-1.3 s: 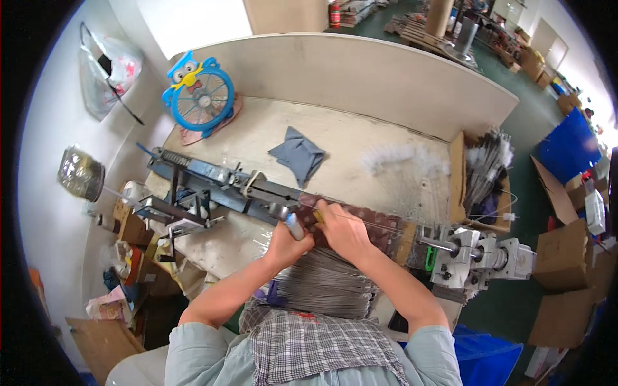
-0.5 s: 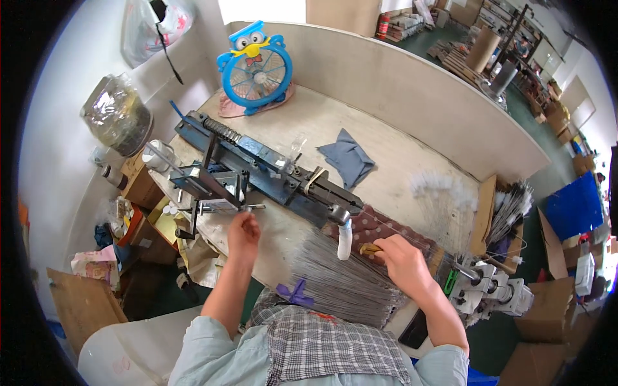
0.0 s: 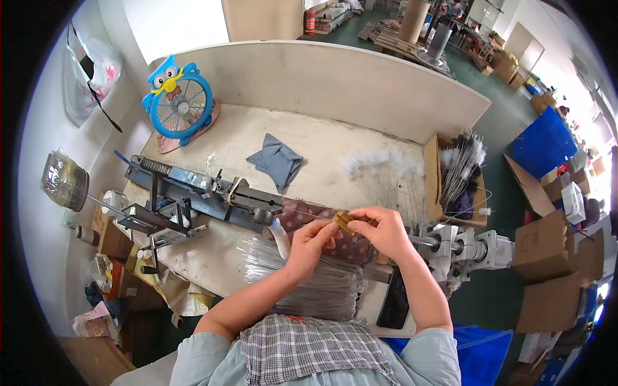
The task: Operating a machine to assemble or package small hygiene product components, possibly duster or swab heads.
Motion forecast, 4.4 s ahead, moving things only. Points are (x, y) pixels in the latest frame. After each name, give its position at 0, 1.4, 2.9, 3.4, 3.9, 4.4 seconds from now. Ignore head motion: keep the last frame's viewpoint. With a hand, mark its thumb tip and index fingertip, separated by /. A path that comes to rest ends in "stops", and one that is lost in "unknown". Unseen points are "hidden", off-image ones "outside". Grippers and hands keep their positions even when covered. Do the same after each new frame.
small yellow block tool: (345, 223) hidden hidden (298, 203) (301, 213) (303, 224)
white bristle tuft: (334, 221) (297, 212) (302, 212) (301, 211) (306, 213) (306, 213)
left hand: (332, 225)/(339, 225) (294, 215)/(300, 213) (296, 215)/(299, 213) (296, 214)/(300, 209) (267, 214)/(302, 210) (217, 240)/(225, 234)
right hand: (352, 225)/(351, 215) (308, 219)/(306, 204) (309, 219)/(310, 201) (312, 220)/(311, 209) (330, 230)/(330, 223) (343, 274)/(344, 270)

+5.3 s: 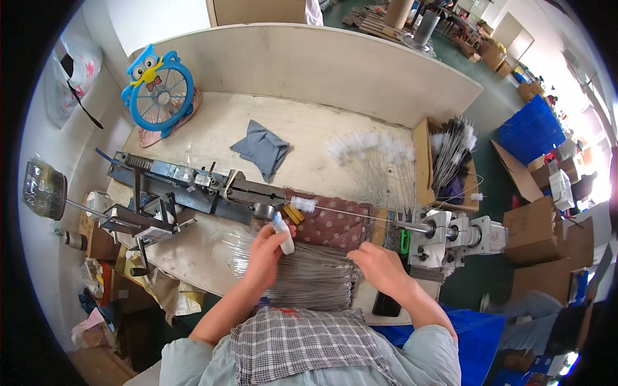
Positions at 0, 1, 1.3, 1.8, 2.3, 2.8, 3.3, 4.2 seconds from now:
white-wrapped clamp lever: (283, 234) (266, 231) (266, 231) (235, 225) (281, 227) (261, 220) (261, 224) hidden
small yellow block tool: (294, 213) (294, 213) (294, 213) hidden hidden hidden (282, 212) (325, 207)
wire brush stem: (323, 252) (365, 142) (330, 206) (360, 216) (359, 215) (353, 216) stops
left hand: (280, 231)/(281, 223) (374, 217)/(376, 211) (368, 201)/(372, 195) (245, 229)/(261, 236) (285, 226)/(271, 232) (282, 231)/(281, 223) (175, 221)/(182, 226) (302, 208)/(306, 211)
right hand: (356, 264)/(352, 258) (401, 199)/(402, 190) (382, 219)/(382, 217) (278, 204)/(282, 200) (286, 199)/(289, 199) (291, 217)/(288, 209) (291, 215)/(294, 206) (338, 214)/(337, 207)

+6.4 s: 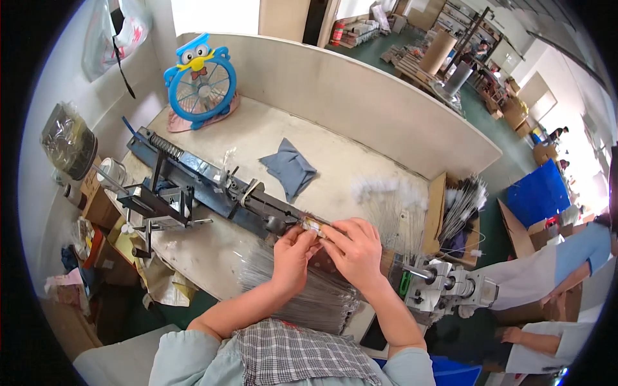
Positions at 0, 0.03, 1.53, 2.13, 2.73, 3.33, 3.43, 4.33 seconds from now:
small yellow block tool: (311, 221) (310, 219) hidden hidden (303, 232) stops
wire brush stem: hidden hidden hidden hidden hidden (320, 283) (323, 285) (400, 219)
white bristle tuft: (314, 227) (312, 225) (314, 227) (329, 231) stops
left hand: (310, 231)/(314, 228) (310, 232)/(314, 228) (304, 230)/(308, 228) (280, 221)/(307, 225) (259, 243)/(270, 238) (142, 241)/(152, 244) (177, 244)/(184, 243) (361, 284)/(359, 282)
right hand: (327, 240)/(327, 229) (327, 240)/(327, 228) (321, 236)/(323, 225) (336, 248)/(340, 239) (354, 271)/(354, 264) (362, 297)/(360, 292) (364, 297)/(362, 291) (430, 258)/(431, 250)

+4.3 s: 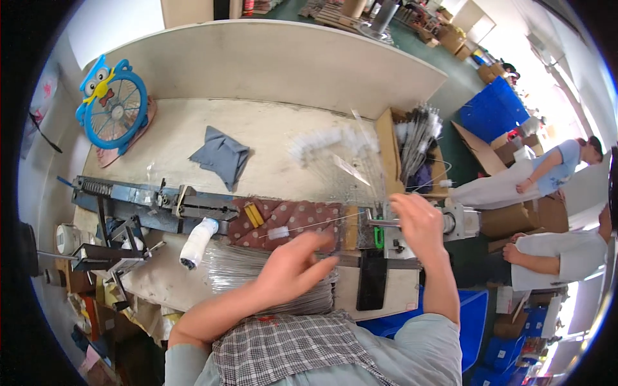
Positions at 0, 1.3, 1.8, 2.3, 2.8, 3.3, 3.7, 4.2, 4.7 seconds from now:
white-wrapped clamp lever: (198, 242) (248, 248) (237, 241) stops
small yellow block tool: (254, 214) hidden (246, 215) (260, 237) (290, 209) (293, 219) (257, 203) (257, 212) (254, 202)
wire brush stem: (353, 172) (325, 220) (311, 218) stops
white bristle tuft: hidden hidden hidden (151, 251) (269, 231) (283, 215) (255, 217) (246, 221) (256, 219)
left hand: (330, 258)/(327, 256) (248, 240)/(238, 251) (251, 245)/(242, 247) (146, 253)/(155, 255) (272, 233)/(278, 236) (278, 219)/(284, 219) (249, 215)/(257, 219) (233, 215)/(252, 212) (256, 217)/(255, 214)
right hand: (397, 208)/(395, 199) (247, 218)/(248, 214) (258, 227)/(257, 216) (265, 242)/(265, 233) (299, 214)/(297, 203) (308, 220)/(304, 210) (266, 210)/(266, 204) (256, 223)/(254, 205) (276, 222)/(273, 211)

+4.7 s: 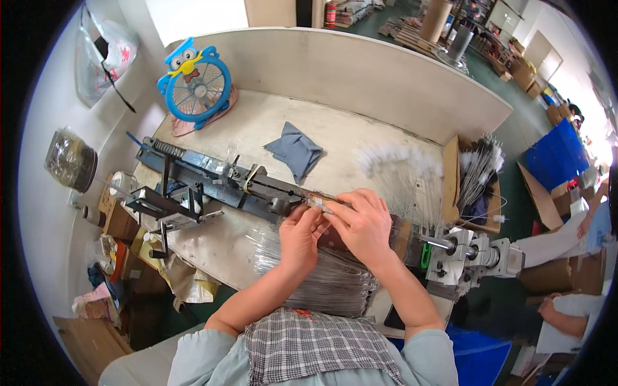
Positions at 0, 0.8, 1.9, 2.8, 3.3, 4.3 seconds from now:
small yellow block tool: (317, 197) (320, 197) (317, 217) (317, 217) (317, 217) hidden
wire brush stem: hidden hidden hidden (348, 256) (347, 260) (345, 209)
white bristle tuft: (318, 204) (310, 206) (331, 205) (331, 205) (331, 205) hidden
left hand: (316, 208)/(316, 205) (318, 208)/(318, 202) (280, 229)/(294, 222) (273, 224)/(280, 218) (246, 220)/(275, 235) (353, 230)/(357, 219)
right hand: (333, 216)/(333, 205) (332, 216)/(333, 203) (359, 246)/(360, 239) (386, 260)/(384, 256) (394, 271)/(391, 263) (361, 219)/(362, 215)

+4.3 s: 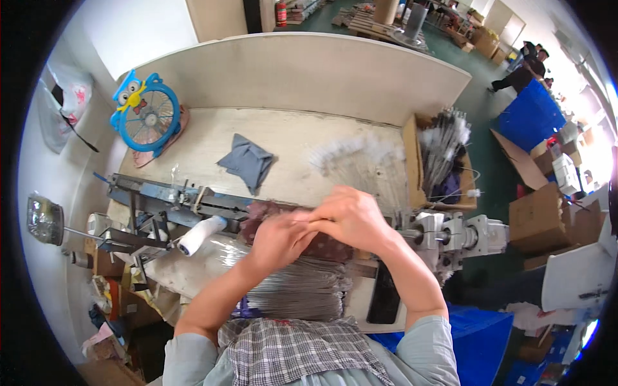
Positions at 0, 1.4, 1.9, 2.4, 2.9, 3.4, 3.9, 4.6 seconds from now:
small yellow block tool: hidden hidden (276, 238) (310, 217) (307, 225) (283, 217) (278, 217) (266, 209)
wire brush stem: (304, 213) (318, 221) (318, 221) (318, 221) hidden hidden hidden hidden
white bristle tuft: hidden hidden (181, 238) (288, 224) (283, 214) (272, 213) stops
left hand: (313, 234)/(315, 223) (215, 237)/(214, 235) (174, 241)/(179, 242) (280, 229)/(286, 233) (280, 220)/(288, 223) (269, 218)/(281, 224) (259, 217)/(273, 215) (270, 219)/(270, 217)
right hand: (315, 223)/(316, 219) (271, 238)/(274, 232) (283, 242)/(284, 235) (318, 220)/(321, 211) (318, 231)/(317, 223) (284, 212)/(285, 207) (275, 220)/(276, 206) (284, 226)/(277, 213)

